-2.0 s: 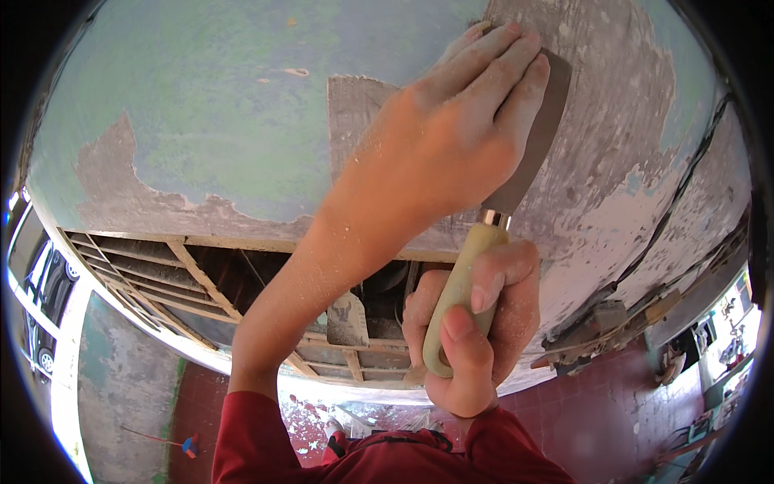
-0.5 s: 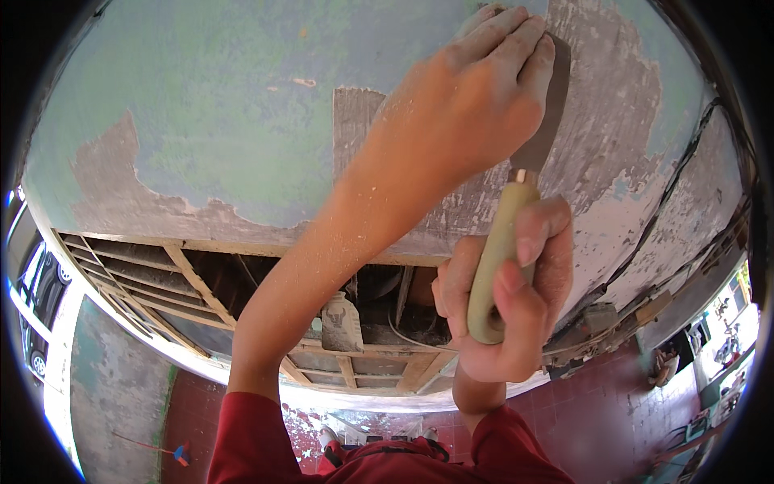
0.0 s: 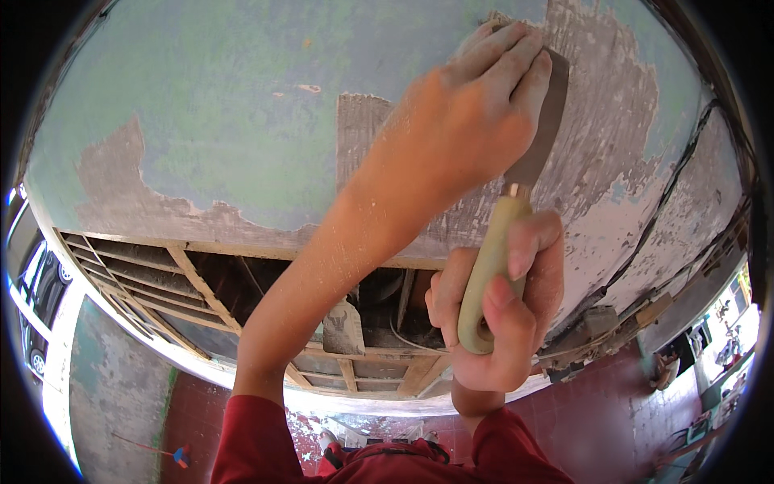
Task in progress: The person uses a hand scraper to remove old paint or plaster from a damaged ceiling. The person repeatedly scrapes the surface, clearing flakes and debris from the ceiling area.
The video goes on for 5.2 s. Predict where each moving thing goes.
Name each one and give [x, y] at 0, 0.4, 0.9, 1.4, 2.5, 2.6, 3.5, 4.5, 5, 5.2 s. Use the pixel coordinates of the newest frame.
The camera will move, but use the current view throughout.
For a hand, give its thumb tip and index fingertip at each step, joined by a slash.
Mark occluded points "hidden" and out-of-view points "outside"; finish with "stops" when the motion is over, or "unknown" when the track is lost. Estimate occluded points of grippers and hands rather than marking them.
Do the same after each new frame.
metal paint scraper with pale green handle: [519, 181] [515, 196] [507, 198] [512, 197] [420, 259] [407, 279] [456, 269] [475, 232] [471, 238] [475, 212]
left hand: [514, 106]/[529, 62] [510, 120]/[528, 74] [508, 117]/[532, 73] [510, 117]/[532, 71] [359, 150]/[401, 88] [323, 171]/[337, 97] [456, 188]/[477, 142] [483, 147]/[506, 110] [472, 143]/[523, 104] [471, 135]/[524, 95]
right hand: [494, 288]/[510, 266] [485, 300]/[506, 275] [483, 290]/[500, 268] [489, 286]/[505, 265] [421, 364]/[422, 346] [420, 379]/[418, 364] [429, 361]/[438, 337] [438, 329]/[458, 310] [446, 322]/[461, 303] [443, 305]/[459, 291]

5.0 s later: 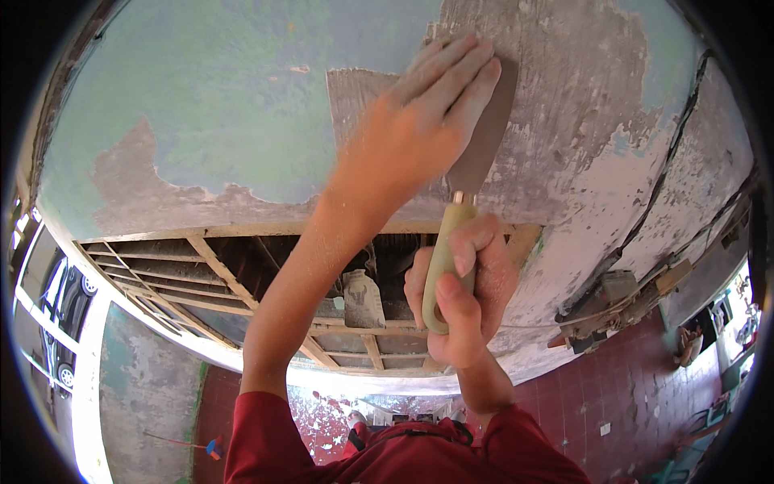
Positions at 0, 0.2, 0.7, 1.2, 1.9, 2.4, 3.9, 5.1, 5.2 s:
metal paint scraper with pale green handle: [464, 190] [466, 164] [460, 178] [465, 196] [467, 186] [471, 163] [483, 142] [471, 131] [473, 153]
left hand: [461, 102]/[504, 59] [459, 95]/[503, 50] [462, 105]/[498, 61] [465, 113]/[501, 66] [468, 100]/[492, 60] [470, 89]/[504, 46] [474, 72]/[499, 34] [471, 63]/[500, 23] [470, 72]/[497, 33]
right hand: [443, 271]/[461, 256] [439, 255]/[457, 243] [441, 255]/[443, 256] [445, 263]/[451, 262] [446, 261]/[452, 259] [443, 250]/[463, 239] [450, 249]/[476, 230] [443, 230]/[465, 216] [443, 245]/[464, 230]

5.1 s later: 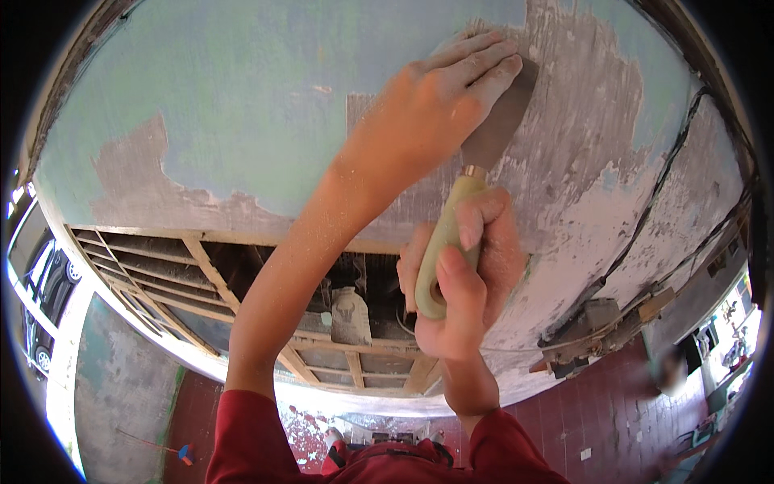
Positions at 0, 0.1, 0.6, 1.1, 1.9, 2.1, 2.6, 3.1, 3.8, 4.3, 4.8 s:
metal paint scraper with pale green handle: [476, 166] [476, 185] [474, 184] [478, 187] [480, 192] [490, 169] [492, 173] [494, 155] [492, 150] [407, 377] [336, 418]
left hand: [480, 101]/[511, 66] [478, 110]/[507, 76] [474, 109]/[508, 76] [475, 119]/[507, 82] [470, 138]/[503, 98] [476, 128]/[498, 85] [475, 123]/[510, 77] [479, 119]/[511, 67] [473, 114]/[502, 68] [317, 327]/[310, 305] [365, 432]/[371, 422]
right hand: [448, 252]/[466, 241] [446, 266]/[464, 254] [448, 257]/[458, 246] [456, 266]/[469, 255] [456, 265]/[465, 256] [461, 247]/[472, 238] [466, 250]/[479, 239] [467, 234]/[473, 227] [470, 232]/[466, 223] [417, 416]/[413, 410] [357, 442]/[351, 441]

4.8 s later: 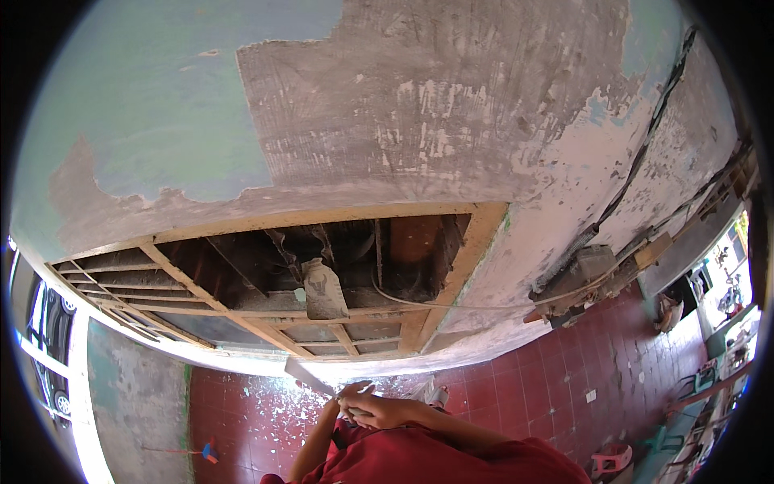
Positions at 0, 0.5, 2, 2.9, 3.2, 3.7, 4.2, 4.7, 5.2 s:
metal paint scraper with pale green handle: [333, 393] [352, 388] [388, 382] [348, 281] [345, 271] [331, 278] [325, 285] [319, 285] [317, 288]
left hand: [366, 402]/[370, 390] [383, 413]/[383, 407] [393, 400]/[393, 397] [348, 255]/[346, 226] [335, 230]/[331, 199] [325, 227]/[326, 199] [321, 226]/[325, 197] [318, 220]/[319, 188] [318, 221]/[324, 192]
right hand: [354, 419]/[347, 418] [374, 404]/[356, 394] [389, 392]/[388, 393] [349, 331]/[360, 253] [342, 319]/[351, 244] [321, 335]/[347, 249] [318, 339]/[325, 322] [313, 342]/[322, 328] [308, 342]/[317, 327]

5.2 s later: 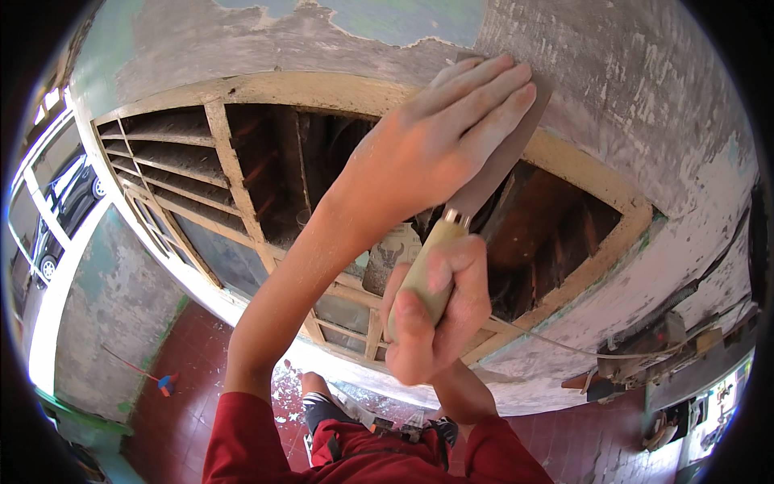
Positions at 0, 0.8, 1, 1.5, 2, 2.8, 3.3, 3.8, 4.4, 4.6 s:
metal paint scraper with pale green handle: [463, 207] [465, 198] [463, 205] [467, 192] [470, 201] [468, 201] [476, 214] [460, 257] [330, 320] [332, 330]
left hand: [489, 130]/[529, 88] [483, 132]/[521, 84] [495, 127]/[533, 83] [493, 122]/[533, 75] [497, 134]/[535, 85] [488, 132]/[527, 85] [498, 136]/[534, 92] [412, 219]/[420, 182] [320, 302]/[329, 288] [321, 303]/[332, 296]
right hand: [408, 287]/[430, 270] [405, 289]/[427, 273] [404, 281]/[426, 265] [407, 274]/[431, 258] [410, 286]/[430, 267] [413, 285]/[435, 269] [430, 290]/[448, 274] [417, 327]/[425, 316] [360, 359]/[348, 347] [353, 369]/[346, 355]

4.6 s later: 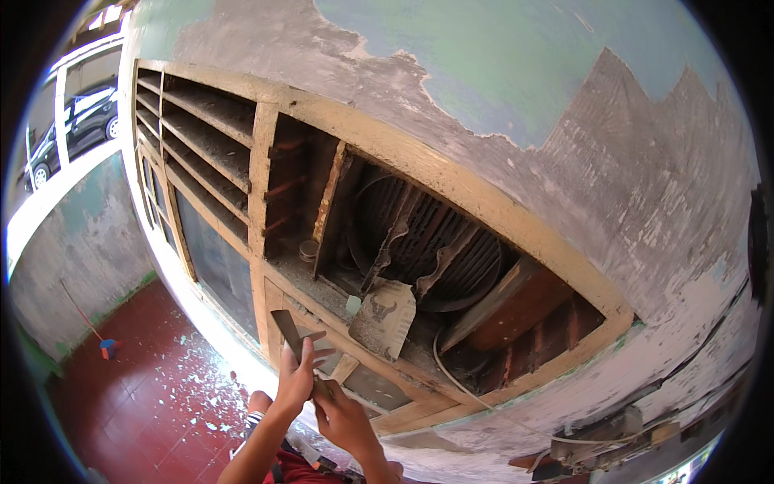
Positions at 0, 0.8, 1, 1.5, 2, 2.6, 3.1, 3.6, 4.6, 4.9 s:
metal paint scraper with pale green handle: [306, 364] [490, 309] [509, 284] [496, 285] [497, 274] [512, 313] [503, 284] [490, 284] [501, 268] [502, 268]
left hand: [305, 336]/[314, 331] [513, 218]/[522, 274] [543, 185]/[549, 250] [528, 174]/[543, 227] [535, 164]/[545, 217] [538, 190]/[544, 238] [538, 185]/[531, 240] [533, 183]/[535, 224] [535, 160]/[544, 216] [541, 169]/[545, 204]
right hand: [317, 406]/[313, 391] [455, 345]/[448, 315] [480, 316]/[472, 286] [477, 314]/[460, 288] [474, 303]/[463, 274] [509, 340]/[472, 315] [484, 311]/[477, 280] [475, 304]/[476, 265] [474, 301]/[485, 244] [477, 301]/[489, 239]

